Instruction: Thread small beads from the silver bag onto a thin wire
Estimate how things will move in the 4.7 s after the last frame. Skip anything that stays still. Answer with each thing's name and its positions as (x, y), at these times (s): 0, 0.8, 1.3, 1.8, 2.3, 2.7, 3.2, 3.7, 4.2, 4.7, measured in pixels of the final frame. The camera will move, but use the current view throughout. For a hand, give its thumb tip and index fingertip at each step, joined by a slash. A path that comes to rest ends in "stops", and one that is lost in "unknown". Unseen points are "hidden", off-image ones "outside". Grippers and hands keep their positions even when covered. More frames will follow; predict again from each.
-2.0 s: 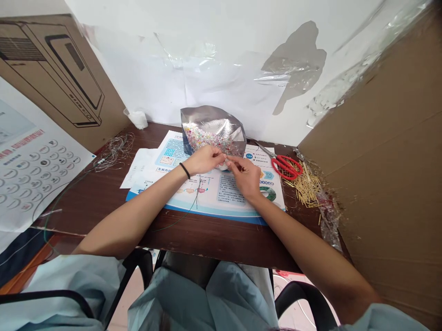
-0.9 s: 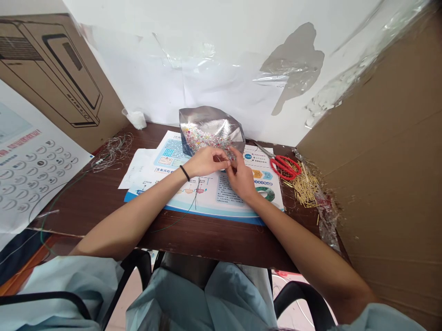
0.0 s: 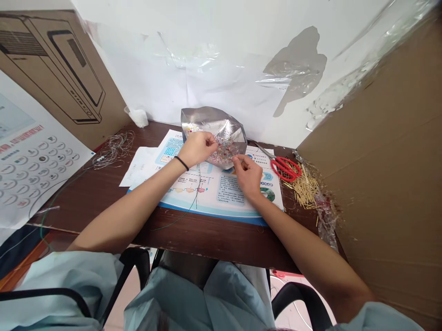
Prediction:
thin dark wire with beads: (200, 170) (200, 173) (199, 181) (201, 184) stops
left hand: (215, 147)/(215, 152) (212, 158)/(213, 161) (222, 158)/(222, 161) (219, 165)/(218, 165) (219, 168)/(219, 166) (221, 168)/(219, 166) (221, 169)/(219, 167) (221, 167)/(218, 169) (222, 168)/(218, 171) (222, 169)/(217, 173)
right hand: (235, 158)/(232, 162) (234, 159)/(231, 163) (232, 162)/(230, 165) (227, 167)/(222, 169) (226, 168)/(221, 171) (225, 169)/(221, 171) (224, 169)/(220, 172) (223, 169)/(218, 169) stops

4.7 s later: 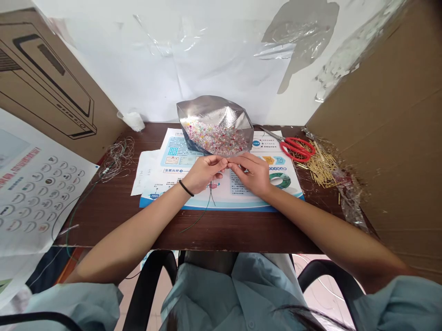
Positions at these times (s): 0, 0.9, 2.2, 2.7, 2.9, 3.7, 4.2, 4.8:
thin dark wire with beads: (211, 182) (210, 175) (210, 174) (206, 163) (207, 165) (211, 178) stops
left hand: (232, 161)/(226, 166) (212, 150)/(212, 158) (217, 149)/(215, 156) (206, 139)/(212, 142) (210, 142)/(214, 143) (227, 161)/(225, 157) (230, 163)/(226, 161) (231, 164)/(229, 165)
right hand: (231, 163)/(225, 163) (232, 168)/(230, 170) (233, 160)/(234, 165) (234, 159)/(235, 164) (234, 160)/(235, 164) (236, 159)/(233, 162) (233, 160)/(229, 163) (234, 162)/(227, 164)

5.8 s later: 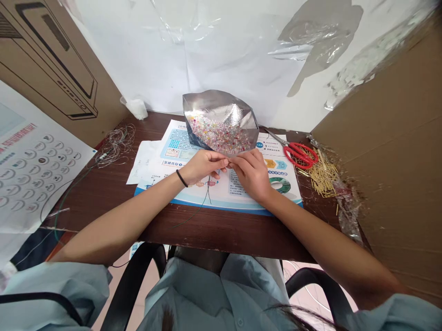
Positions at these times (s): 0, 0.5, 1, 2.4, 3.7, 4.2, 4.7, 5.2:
thin dark wire with beads: (209, 177) (210, 178) (209, 178) (209, 171) (208, 182) (206, 161) (207, 162) (209, 158)
left hand: (231, 163)/(228, 167) (230, 162)/(227, 168) (228, 161)/(226, 166) (210, 147)/(208, 151) (226, 162)/(225, 167) (208, 134)/(209, 138) (211, 140)/(213, 140) (219, 129)/(218, 132)
right hand: (233, 161)/(227, 162) (232, 163)/(227, 164) (233, 161)/(230, 164) (235, 168)/(234, 170) (230, 165)/(228, 166) (236, 161)/(236, 165) stops

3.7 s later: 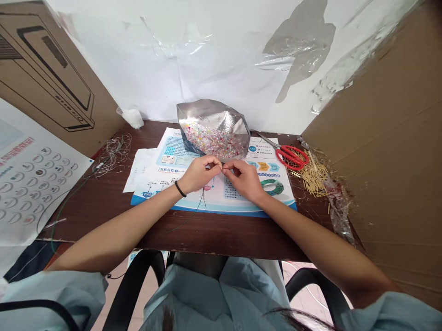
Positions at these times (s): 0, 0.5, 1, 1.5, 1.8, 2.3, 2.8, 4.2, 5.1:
thin dark wire with beads: (204, 188) (201, 167) (202, 168) (203, 164) (203, 167) (203, 179) stops
left hand: (220, 167)/(220, 172) (202, 141)/(203, 145) (205, 146)/(207, 146) (212, 136)/(212, 138) (214, 145)/(214, 145) (226, 162)/(222, 162) (227, 167)/(225, 167) (228, 166)/(225, 168) (224, 160)/(218, 162)
right hand: (224, 170)/(223, 171) (230, 166)/(230, 169) (230, 166)/(230, 169) (231, 165)/(230, 169) (230, 165)/(230, 168) (233, 161)/(229, 162) (231, 163)/(229, 164) (228, 166)/(226, 169) (228, 165)/(227, 168)

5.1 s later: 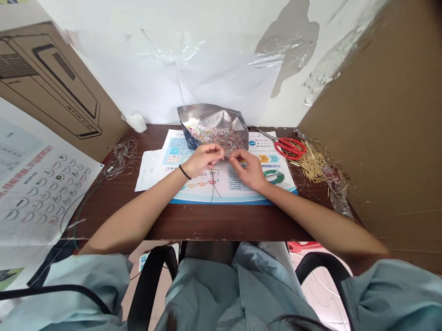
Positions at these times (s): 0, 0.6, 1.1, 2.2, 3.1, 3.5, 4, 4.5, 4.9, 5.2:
left hand: (227, 154)/(221, 156) (209, 137)/(204, 142) (216, 142)/(213, 146) (206, 138)/(206, 142) (218, 144)/(222, 146) (214, 148)/(218, 149) (207, 149)/(210, 150) (210, 143)/(211, 144) (213, 152)/(215, 151) (213, 151)/(215, 151)
right hand: (231, 159)/(230, 162) (229, 166)/(227, 167) (234, 156)/(233, 160) (231, 160)/(232, 164) (238, 152)/(238, 156) stops

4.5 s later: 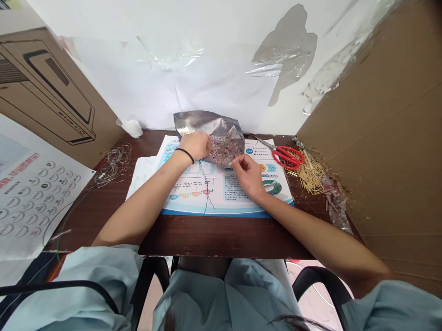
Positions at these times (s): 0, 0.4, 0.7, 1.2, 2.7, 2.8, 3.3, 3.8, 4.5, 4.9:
thin dark wire with beads: (205, 175) (206, 176) (206, 177) (205, 175) (207, 185) stops
left hand: (206, 151)/(208, 152) (209, 160)/(211, 159) (210, 159)/(212, 159) (217, 149)/(217, 150) (218, 166)/(217, 167) (219, 166)/(217, 168) (221, 168)/(218, 171) (221, 168)/(219, 171) (222, 171)/(219, 173) (222, 172)/(218, 174)
right hand: (234, 162)/(234, 166) (234, 161)/(235, 166) (234, 162)/(234, 166) (232, 162)/(233, 166) (227, 168)/(225, 170) (228, 167)/(226, 169) (227, 170)/(226, 174) (226, 171)/(225, 174) (221, 173)/(218, 171) (222, 173)/(217, 174)

